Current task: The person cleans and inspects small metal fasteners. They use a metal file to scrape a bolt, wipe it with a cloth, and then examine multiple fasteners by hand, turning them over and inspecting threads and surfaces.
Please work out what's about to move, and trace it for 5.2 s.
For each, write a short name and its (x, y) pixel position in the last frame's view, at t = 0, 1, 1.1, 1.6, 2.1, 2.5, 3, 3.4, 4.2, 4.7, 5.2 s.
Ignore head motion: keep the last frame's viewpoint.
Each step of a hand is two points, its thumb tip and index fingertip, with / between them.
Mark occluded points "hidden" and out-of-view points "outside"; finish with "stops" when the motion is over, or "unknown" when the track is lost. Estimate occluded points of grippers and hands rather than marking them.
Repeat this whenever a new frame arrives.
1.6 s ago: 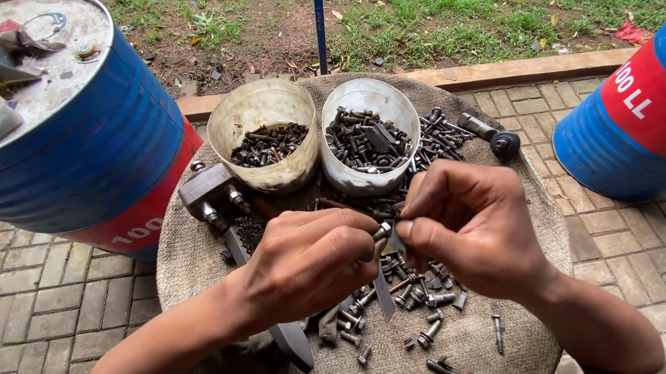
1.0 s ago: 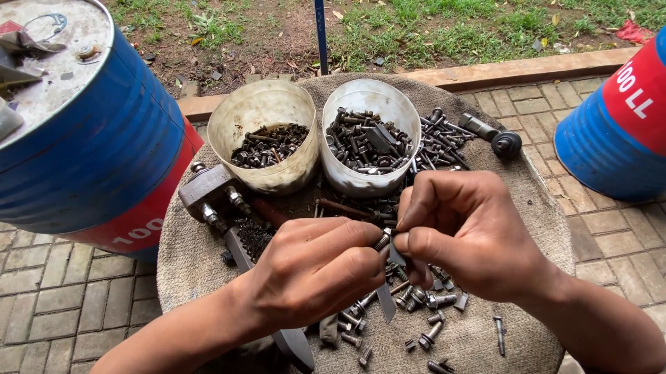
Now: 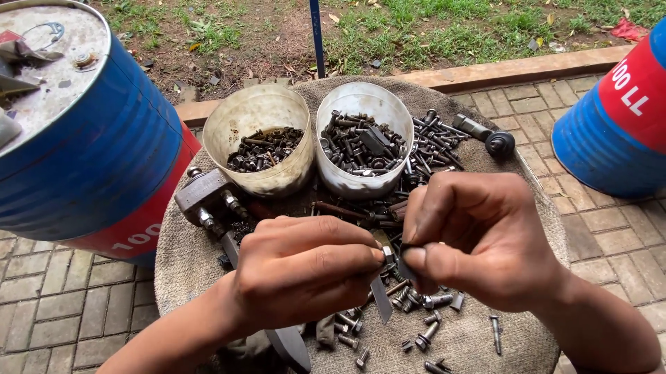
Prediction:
short steel flange bolt: (385, 252) (374, 245) (376, 248) (376, 244) (383, 242) (380, 246) (381, 243) (366, 233) (378, 227) (370, 238) (376, 233)
small gray piece of sandpaper: (404, 264) (386, 254) (382, 261) (385, 253) (394, 246) (387, 258) (391, 249) (385, 224) (386, 221) (386, 238) (389, 242)
left hand: (378, 277)/(378, 255) (369, 249)/(380, 240) (367, 248)/(379, 239) (377, 245)/(373, 235) (371, 247)/(377, 232) (370, 249)/(379, 235) (369, 246)/(377, 235) (355, 236)/(358, 223) (375, 244)/(377, 222) (379, 248)/(377, 228) (380, 246)/(380, 228)
right hand: (409, 256)/(429, 247) (391, 253)/(400, 251) (391, 260)/(398, 260) (389, 251)/(398, 251) (400, 246)/(409, 244) (393, 255)/(403, 259) (396, 246)/(405, 252) (382, 230)/(386, 209) (393, 229)/(395, 215) (386, 241)/(391, 235) (396, 244)/(394, 235)

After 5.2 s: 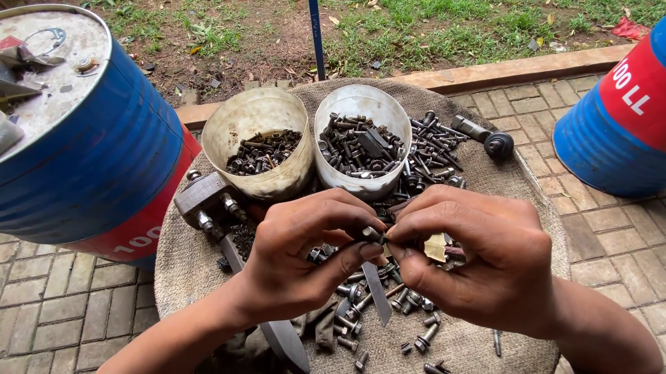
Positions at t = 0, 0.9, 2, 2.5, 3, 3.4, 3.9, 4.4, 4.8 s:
short steel flange bolt: (374, 236) (372, 228) (367, 227) (370, 223) (355, 229) (365, 256) (363, 251) (371, 239) (377, 241)
small gray piece of sandpaper: (387, 244) (383, 236) (375, 219) (379, 218) (387, 233) (390, 257) (391, 254) (384, 248) (390, 249)
left hand: (378, 248)/(378, 231) (375, 245)/(378, 227) (375, 244)/(373, 228) (372, 243)/(376, 222) (357, 245)/(356, 222) (364, 264)/(363, 252) (366, 263)/(370, 242) (362, 249)/(377, 236) (373, 252)/(383, 242)
right hand: (394, 246)/(392, 238) (388, 241)/(392, 233) (379, 225)/(384, 211) (386, 222)/(386, 215) (405, 240)/(407, 225) (400, 268)/(400, 249) (392, 273)/(401, 235) (385, 254)/(391, 243) (393, 250)/(400, 244)

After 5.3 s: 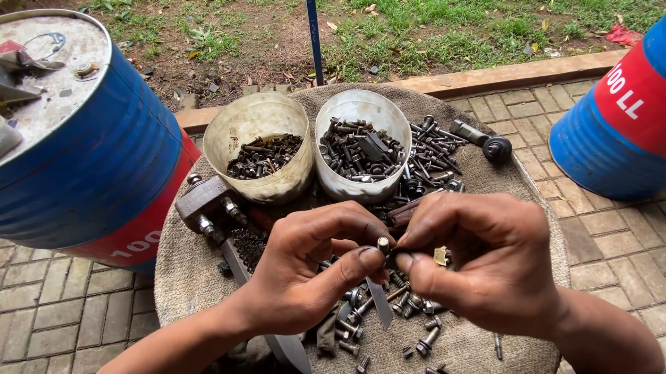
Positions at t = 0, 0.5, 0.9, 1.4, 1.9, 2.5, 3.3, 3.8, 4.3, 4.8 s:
right hand: (400, 259)/(408, 249) (404, 257)/(413, 249) (399, 264)/(408, 256) (389, 267)/(412, 267) (398, 264)/(420, 262) (397, 265)/(418, 262) (392, 264)/(413, 261) (403, 254)/(425, 248) (394, 267)/(413, 264) (402, 257)/(417, 249)

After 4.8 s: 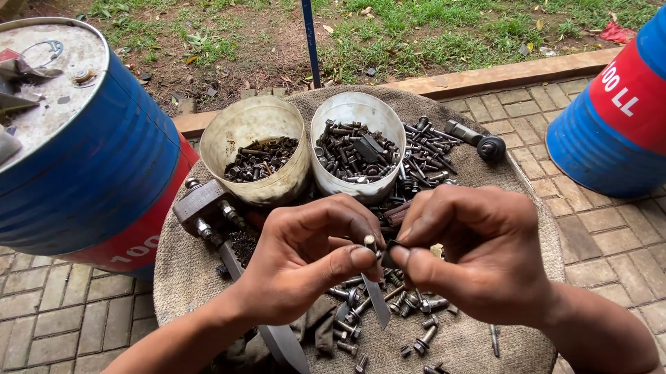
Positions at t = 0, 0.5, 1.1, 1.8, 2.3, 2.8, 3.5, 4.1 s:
short steel flange bolt: (371, 245) (374, 242) (378, 244) (372, 244) (371, 240) (354, 202) (363, 192) (360, 225)
small gray piece of sandpaper: (390, 248) (389, 248) (392, 248) (384, 257) (391, 247) (396, 186) (402, 165) (372, 224)
left hand: (367, 256)/(373, 249) (370, 253)/(376, 246) (375, 256)/(378, 249) (370, 256)/(383, 242) (371, 252)/(385, 233) (362, 208)/(352, 197) (369, 195)/(378, 154) (360, 226)/(355, 217)
right hand: (395, 255)/(410, 247) (395, 249)/(412, 250) (392, 256)/(411, 251) (385, 255)/(397, 259) (392, 252)/(407, 255) (408, 183)/(399, 181) (403, 162)/(409, 150) (373, 233)/(372, 220)

